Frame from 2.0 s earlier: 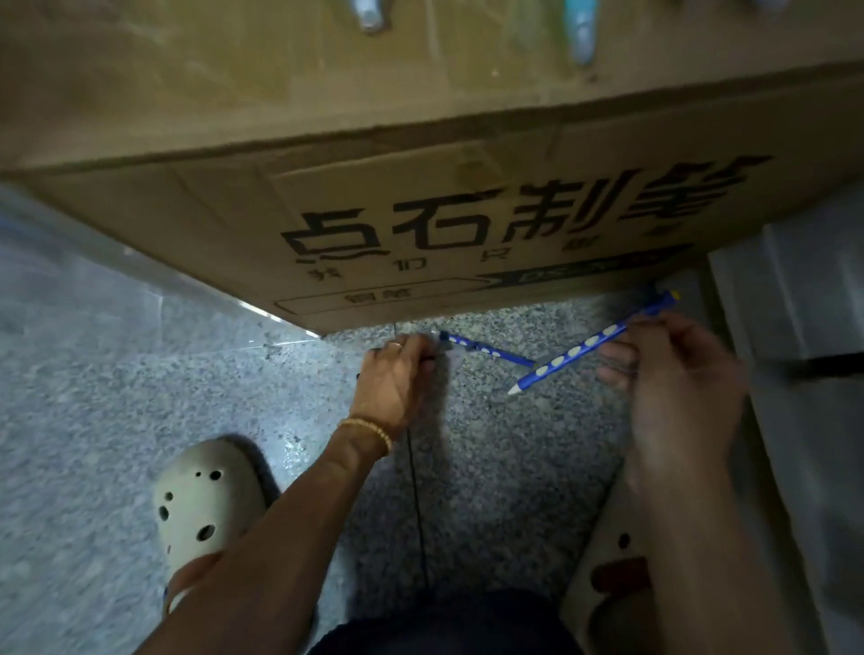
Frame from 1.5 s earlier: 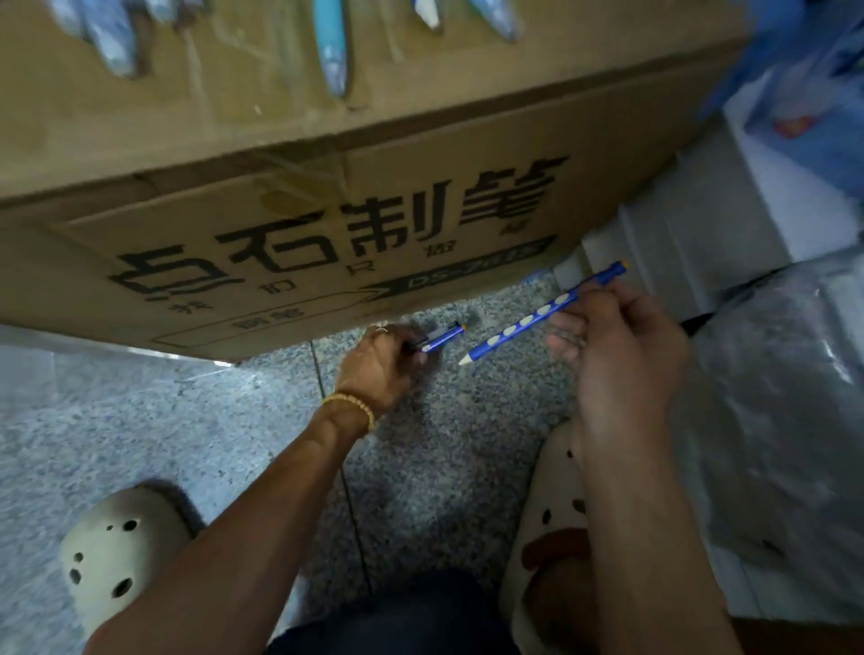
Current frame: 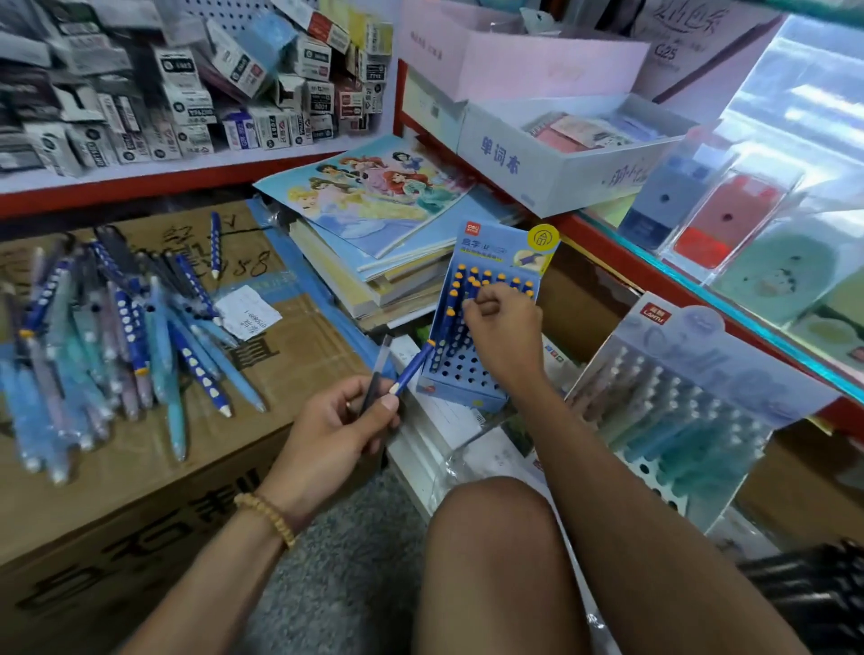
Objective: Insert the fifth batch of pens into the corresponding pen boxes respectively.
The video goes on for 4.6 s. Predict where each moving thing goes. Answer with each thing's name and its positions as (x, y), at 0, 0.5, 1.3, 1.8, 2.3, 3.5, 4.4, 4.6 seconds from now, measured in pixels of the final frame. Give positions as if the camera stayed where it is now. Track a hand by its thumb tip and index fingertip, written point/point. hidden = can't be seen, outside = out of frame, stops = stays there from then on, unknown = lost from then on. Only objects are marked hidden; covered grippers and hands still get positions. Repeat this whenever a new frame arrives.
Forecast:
blue spotted pencil: (409, 371) (442, 355) (502, 323) (474, 330) hidden hidden hidden hidden
black gel pen: (374, 382) (401, 355) (402, 370) (408, 335) (512, 344) outside hidden hidden
left hand: (395, 395)/(402, 391) (424, 365)/(430, 368) (404, 365)/(420, 353) (408, 332)/(416, 323) (476, 316)/(481, 320) outside (531, 555)/(563, 553) (348, 504)/(384, 500)
right hand: (470, 300)/(478, 317) (459, 315)/(451, 335) (505, 299)/(509, 318) (470, 316)/(484, 333) (578, 368)/(581, 366) outside outside (698, 572)/(673, 558)

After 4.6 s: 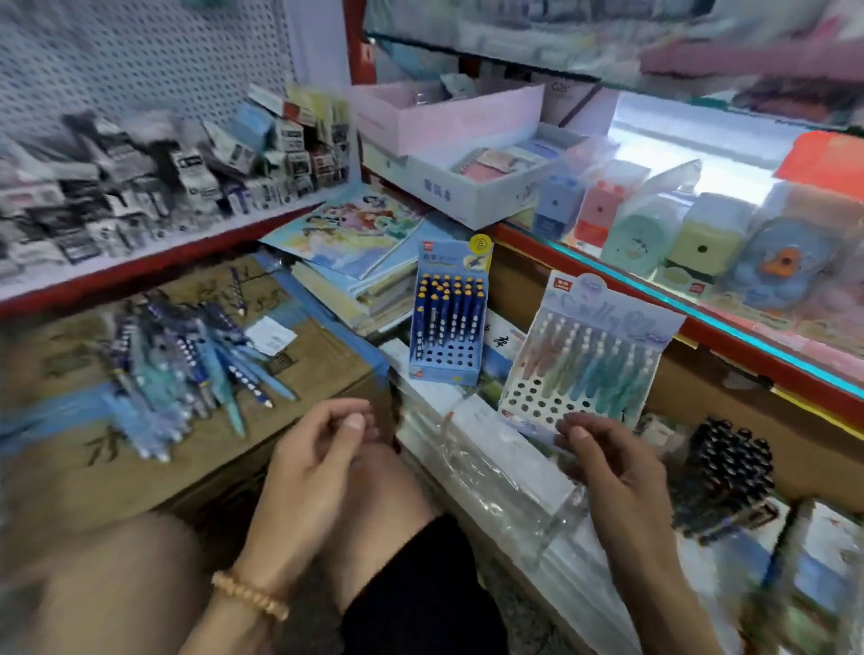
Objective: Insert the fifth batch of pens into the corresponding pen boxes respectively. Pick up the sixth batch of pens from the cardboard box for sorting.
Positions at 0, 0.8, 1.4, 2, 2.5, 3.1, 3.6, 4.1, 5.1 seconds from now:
bunch of mixed pens: hidden (97, 329) (115, 325) (122, 332) (106, 340) (81, 334) (94, 309) (96, 305) (114, 289)
bunch of dark pens: hidden (187, 310) (161, 304) (173, 308) (161, 307) (147, 302) (159, 254) (180, 258) (209, 214)
light blue pen: hidden hidden hidden hidden hidden hidden (266, 373) (277, 376) (323, 364)
left hand: (355, 414)/(375, 408) (95, 392)/(94, 386) (155, 333)/(131, 328) (161, 336)/(152, 340) (129, 349)/(128, 348) (105, 338)/(99, 343) (129, 315)/(134, 311) (139, 310)/(147, 319) (164, 289)/(173, 299)
right hand: (576, 428)/(560, 423) (260, 310)/(268, 300) (171, 316)/(185, 306) (170, 355)/(196, 301) (149, 337)/(181, 332) (161, 323)/(168, 328) (150, 260)/(155, 268) (172, 261)/(172, 265) (206, 190)/(204, 198)

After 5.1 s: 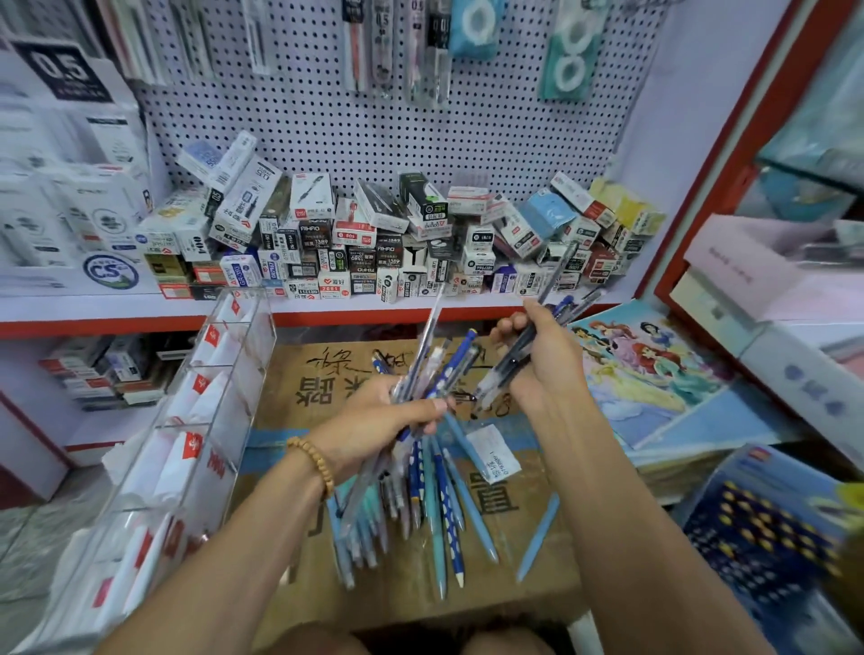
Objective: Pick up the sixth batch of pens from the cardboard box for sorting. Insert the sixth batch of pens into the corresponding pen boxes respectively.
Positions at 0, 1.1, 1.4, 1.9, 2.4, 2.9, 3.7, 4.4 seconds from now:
bunch of mixed pens: (416, 402) (686, 529) outside outside outside outside outside outside
bunch of dark pens: (529, 343) outside outside hidden hidden hidden hidden hidden
black gel pen: hidden (771, 567) outside outside hidden hidden hidden hidden
left hand: (449, 405)/(449, 413) (753, 513)/(753, 516) outside outside outside outside outside outside
right hand: (522, 302)/(518, 311) outside outside unknown

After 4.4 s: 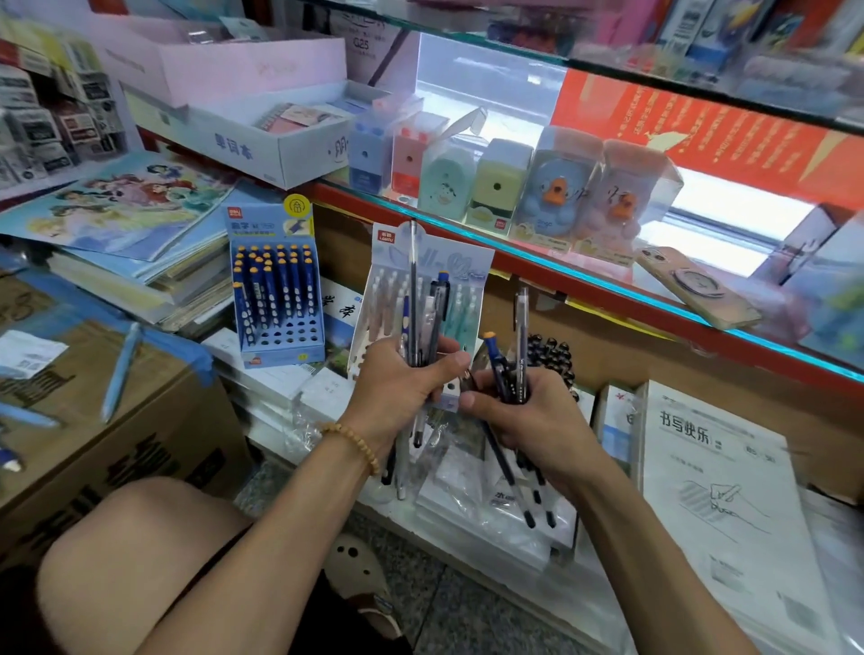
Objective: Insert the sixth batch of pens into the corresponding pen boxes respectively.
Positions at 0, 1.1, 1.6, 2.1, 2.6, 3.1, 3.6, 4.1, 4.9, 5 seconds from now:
bunch of mixed pens: (419, 365) (431, 412) (432, 411) (472, 439) (444, 432) (346, 387) (207, 353) (170, 330) (206, 320) (208, 314)
bunch of dark pens: (518, 402) (619, 418) (586, 421) (565, 405) (531, 390) (508, 357) (355, 283) (316, 268) (316, 284) (311, 288)
black gel pen: (498, 452) (566, 411) (546, 415) hidden hidden hidden hidden hidden hidden hidden
blue spotted pencil: (501, 375) (617, 395) (570, 402) (561, 396) (514, 389) (436, 347) (288, 281) (280, 284) hidden hidden
left hand: (465, 352)/(453, 351) (466, 393)/(465, 404) (467, 396)/(469, 403) (515, 439)/(512, 444) (481, 419)/(479, 431) (381, 366)/(385, 377) (242, 325)/(251, 346) (201, 303)/(200, 320) (231, 297)/(237, 310) (232, 293)/(236, 303)
right hand: (458, 393)/(469, 401) (578, 386)/(598, 376) (549, 400)/(547, 398) (562, 346)/(563, 354) (518, 338)/(511, 345) (478, 314)/(474, 312) (311, 251)/(316, 258) (289, 264)/(299, 276) (288, 255)/(282, 266) (277, 263)/(273, 279)

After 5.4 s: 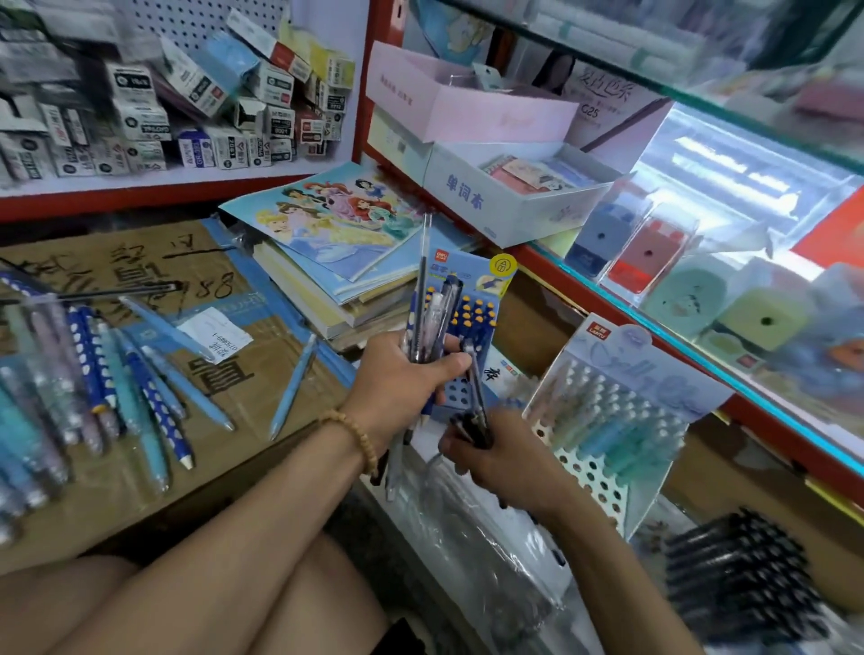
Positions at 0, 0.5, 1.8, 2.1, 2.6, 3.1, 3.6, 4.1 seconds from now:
bunch of mixed pens: (423, 354) (470, 394) (633, 592) (632, 596) (675, 632) (660, 625) (647, 623) (652, 624)
bunch of dark pens: (482, 435) (598, 459) outside outside outside hidden hidden hidden
black gel pen: (478, 398) (551, 492) (784, 646) (777, 653) hidden hidden hidden hidden
black gel pen: hidden hidden hidden hidden hidden (802, 635) outside outside
blue spotted pencil: hidden hidden (644, 630) (643, 629) outside (670, 652) (659, 652) (663, 648)
left hand: (463, 355)/(458, 352) (521, 399)/(515, 391) (682, 598)/(680, 598) (685, 600)/(677, 597) outside (711, 647)/(714, 653) (702, 628)/(693, 634) (707, 636)/(696, 636)
right hand: (450, 438)/(456, 455) (523, 444)/(536, 445) (787, 649)/outside (769, 644)/outside outside/(856, 587) outside/(863, 610) outside (828, 649)/outside

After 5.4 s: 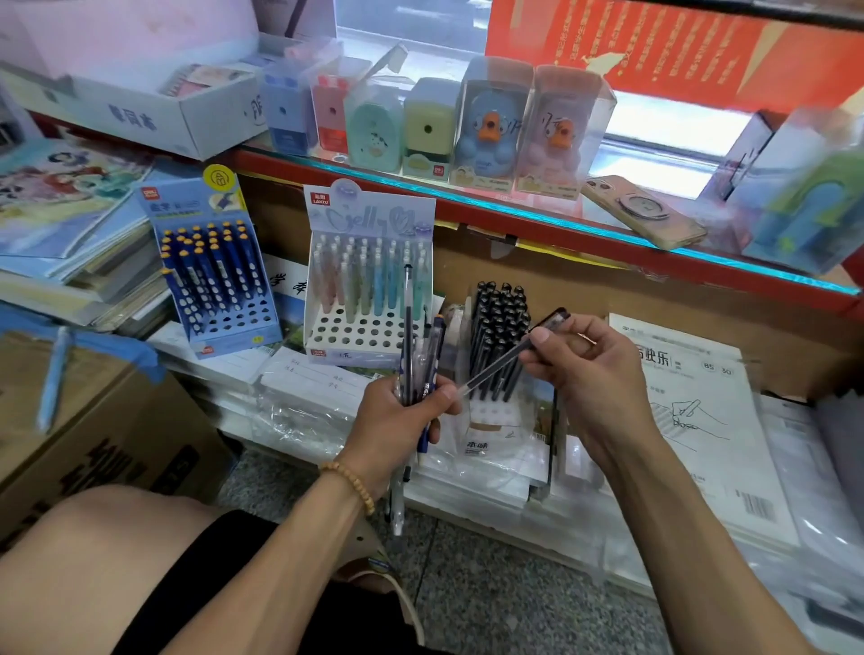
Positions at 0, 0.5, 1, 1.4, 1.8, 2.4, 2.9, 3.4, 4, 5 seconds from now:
bunch of mixed pens: (413, 398) (390, 407) (396, 398) (371, 380) (257, 375) (122, 339) (142, 328) (142, 326) (183, 330) (398, 394)
black gel pen: (510, 355) (508, 367) (481, 380) hidden hidden hidden hidden hidden hidden hidden
blue spotted pencil: (428, 405) (405, 407) (412, 402) (392, 379) (292, 280) (238, 253) (226, 274) (232, 282) hidden hidden
black gel pen: hidden hidden hidden hidden hidden hidden hidden (165, 323) (226, 305) (522, 358)
left hand: (450, 385)/(452, 392) (424, 378)/(420, 393) (431, 380)/(434, 384) (414, 365)/(419, 371) (290, 341)/(309, 355) (143, 302)/(167, 312) (165, 296)/(182, 307) (161, 290)/(193, 310) (224, 305)/(244, 315) (432, 367)/(433, 367)
right hand: (533, 335)/(540, 326) (518, 350)/(520, 352) (474, 363)/(480, 367) (396, 325)/(399, 333) (291, 259)/(295, 267) (242, 242)/(243, 246) (234, 260)/(236, 262) (236, 266)/(240, 273) (222, 274)/(235, 273) (532, 330)/(544, 331)

